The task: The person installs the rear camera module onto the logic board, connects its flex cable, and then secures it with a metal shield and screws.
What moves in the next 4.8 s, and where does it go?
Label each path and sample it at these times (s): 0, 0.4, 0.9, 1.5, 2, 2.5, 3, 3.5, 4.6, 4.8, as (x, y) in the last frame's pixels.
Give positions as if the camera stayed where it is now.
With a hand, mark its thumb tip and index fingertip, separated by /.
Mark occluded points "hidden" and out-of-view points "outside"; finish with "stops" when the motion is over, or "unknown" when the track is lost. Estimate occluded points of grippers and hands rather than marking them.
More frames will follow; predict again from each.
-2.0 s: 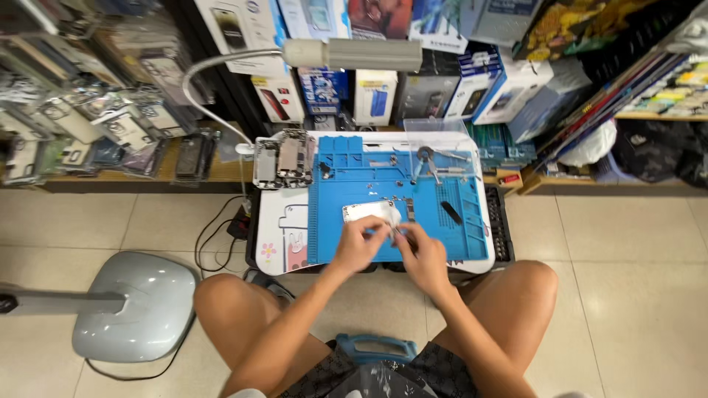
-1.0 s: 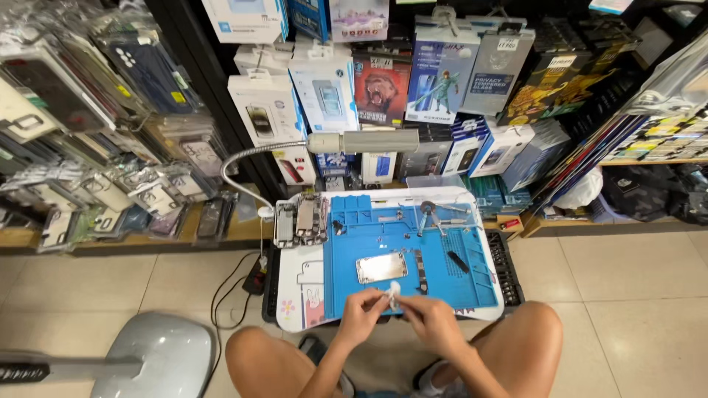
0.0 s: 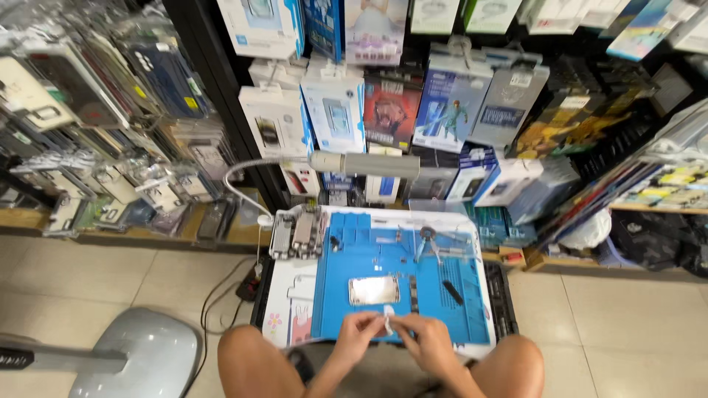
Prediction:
white cleaning wipe: (388, 318) (390, 330) (389, 325) (384, 342) (389, 346) (395, 347) (394, 354) (392, 343) stops
small rear camera module: (383, 317) (384, 329) (384, 320) (376, 337) (386, 339) (390, 337) (390, 345) (386, 344) (384, 336) (384, 333)
left hand: (384, 318)/(390, 320) (388, 331)/(395, 334) (386, 321)/(389, 332) (378, 338)/(385, 341) (387, 338)/(393, 340) (395, 338)/(396, 345) (391, 346)/(396, 352) (386, 346)/(388, 347) (387, 339)/(395, 339) (388, 337)/(395, 338)
right hand: (393, 326)/(385, 319) (396, 338)/(389, 329) (398, 331)/(388, 320) (386, 347)/(385, 314) (395, 350)/(387, 336) (402, 349)/(395, 334) (405, 356)/(394, 345) (396, 354)/(386, 345) (395, 347)/(388, 335) (398, 348)/(390, 334)

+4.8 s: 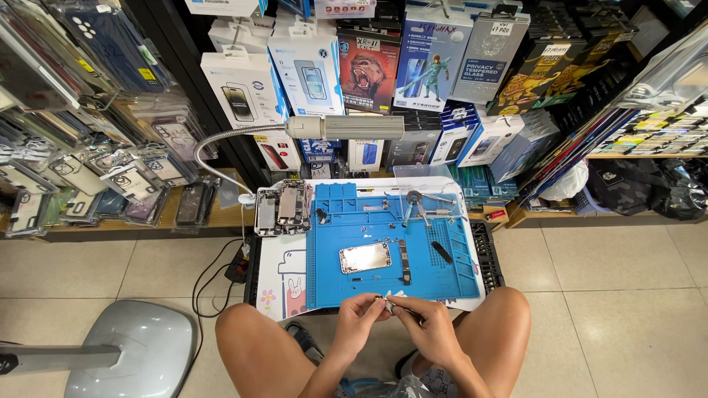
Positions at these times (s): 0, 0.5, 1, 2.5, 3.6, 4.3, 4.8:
white cleaning wipe: (389, 303) (392, 282) (390, 271) (392, 287) (382, 278) (384, 282) (388, 288)
small rear camera module: (381, 297) (380, 283) (374, 273) (387, 283) (371, 271) (373, 274) (377, 277)
metal tweezers: (407, 312) (413, 298) (419, 285) (407, 293) (401, 279) (402, 284) (410, 290)
left hand: (384, 301)/(391, 301) (383, 287)/(389, 284) (378, 278)/(386, 274) (388, 287)/(397, 291) (373, 273)/(382, 272) (373, 277)/(381, 278) (378, 279)/(387, 282)
right hand: (395, 310)/(386, 297) (400, 296)/(392, 280) (405, 282)/(402, 270) (399, 290)/(394, 285) (392, 276)/(387, 269) (394, 283)/(388, 278) (399, 286)/(392, 283)

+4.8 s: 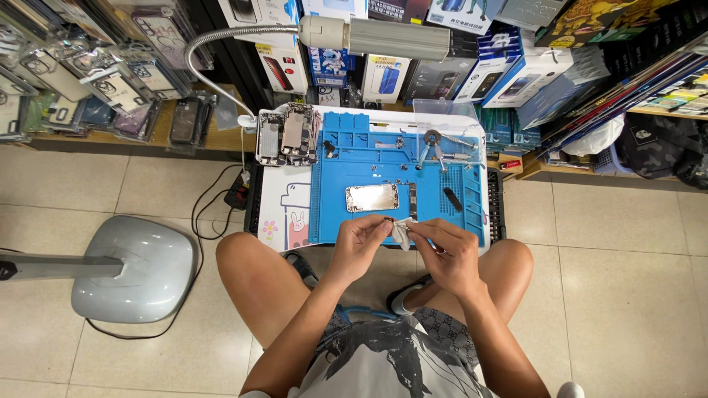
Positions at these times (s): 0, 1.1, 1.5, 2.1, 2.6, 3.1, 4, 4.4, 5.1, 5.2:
white cleaning wipe: (402, 233) (399, 241) (410, 251) (412, 260) (416, 256) (417, 276) (419, 270) (415, 263) stops
small rear camera module: (389, 220) (385, 232) (397, 243) (402, 248) (403, 247) (406, 259) (408, 252) (400, 252) stops
metal tweezers: (425, 238) (423, 249) (416, 257) (419, 262) (421, 256) (423, 257) (428, 254) (419, 259) (422, 261) (424, 261)
left hand: (391, 223)/(400, 226) (387, 234)/(394, 234) (400, 244)/(409, 246) (403, 249)/(411, 252) (404, 249)/(407, 248) (408, 266)/(409, 260) (409, 258)/(408, 258) (403, 253)/(406, 256) stops
right hand: (413, 232)/(406, 229) (404, 248)/(409, 231) (416, 256)/(407, 234) (421, 259)/(408, 252) (417, 255)/(408, 251) (410, 261)/(414, 270) (412, 256)/(416, 267) (405, 267)/(409, 252) (413, 259)/(408, 253) (415, 258)/(411, 253)

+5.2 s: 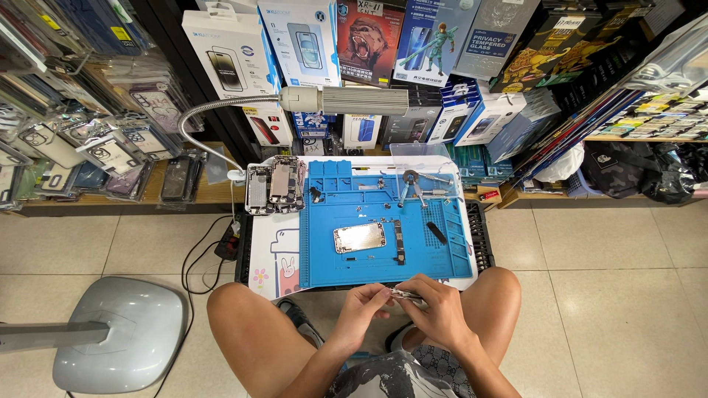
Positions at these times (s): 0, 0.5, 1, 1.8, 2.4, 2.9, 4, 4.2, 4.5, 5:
white cleaning wipe: (402, 296) (400, 307) (388, 296) (387, 347) (391, 332) hidden (374, 212) (372, 212) (373, 215) (377, 218)
small rear camera module: (391, 291) (389, 298) (374, 292) (380, 340) (379, 325) (370, 240) (368, 210) stops
metal tweezers: (412, 297) (408, 299) (396, 295) (398, 346) (397, 332) (381, 245) (387, 209) (382, 211) (383, 214) (386, 208)
left hand: (390, 291)/(396, 293) (392, 303)/(391, 304) (374, 293)/(379, 297) (380, 344)/(383, 350) (380, 326)/(384, 327) (367, 240)/(372, 242) (369, 212)/(371, 211) (365, 212)/(369, 213) (366, 215)/(371, 218) (370, 211)/(369, 211)
right hand: (403, 295)/(398, 290) (395, 301)/(407, 316) (381, 296)/(383, 285) (383, 347)/(394, 360) (389, 329)/(386, 326) (382, 245)/(372, 242) (373, 211)/(375, 209) (372, 210)/(369, 209) (375, 212)/(371, 213) (375, 213)/(375, 218)

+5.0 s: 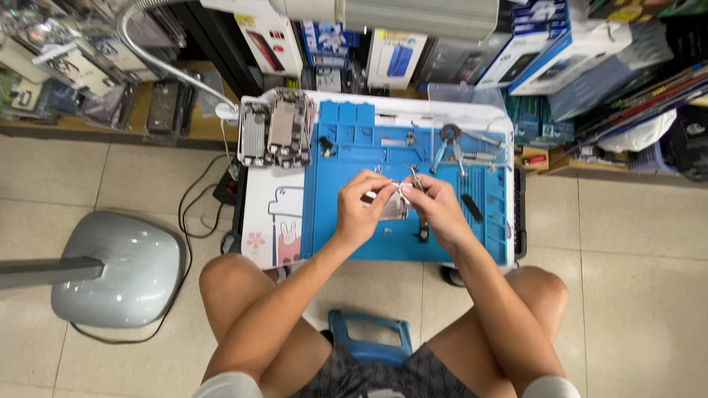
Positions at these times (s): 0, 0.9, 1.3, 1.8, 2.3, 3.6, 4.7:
white cleaning wipe: (404, 192) (492, 127) (499, 129) (485, 148) stops
small rear camera module: (397, 185) (373, 170) (368, 166) (382, 183) (402, 201) stops
metal tweezers: (417, 180) (499, 129) (507, 131) (462, 192) (425, 214) (422, 206) (419, 203)
left hand: (395, 183)/(394, 181) (367, 171)/(378, 172) (360, 168)/(366, 162) (376, 187)/(378, 175) (400, 209)/(399, 199) (397, 209)/(402, 198) (394, 205)/(400, 197)
right hand: (402, 187)/(401, 193) (487, 129)/(496, 124) (486, 136)/(502, 129) (452, 192)/(447, 190) (411, 214)/(405, 205) (411, 209)/(403, 206) (406, 205)/(402, 202)

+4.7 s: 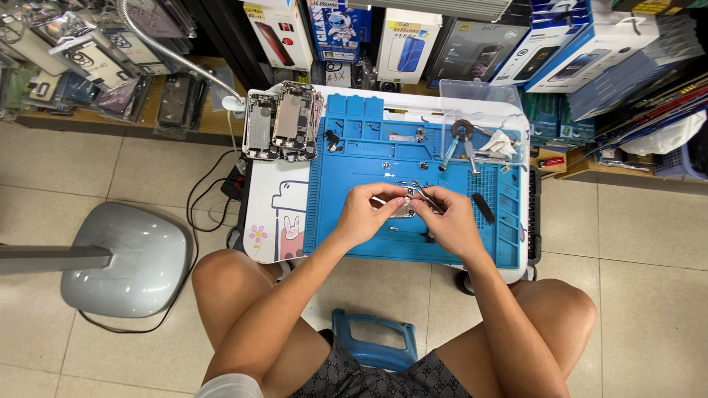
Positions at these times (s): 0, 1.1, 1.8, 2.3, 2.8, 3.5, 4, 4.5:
small rear camera module: (408, 195) (360, 151) (359, 152) (360, 149) (353, 149) stops
metal tweezers: (428, 199) (446, 196) (451, 195) (451, 199) (456, 197) (516, 192) (520, 191) (506, 182)
left hand: (402, 200)/(408, 192) (355, 152)/(361, 148) (356, 158)/(356, 151) (358, 160)/(362, 154) (355, 161)/(358, 154) (374, 197)/(377, 194) (382, 214)/(385, 201) (390, 215)/(395, 200)
right hand: (414, 200)/(410, 198) (433, 193)/(425, 189) (437, 192)/(430, 190) (437, 195)/(429, 192) (444, 195)/(437, 189) (509, 187)/(507, 177) (513, 191)/(518, 187) (497, 185)/(501, 181)

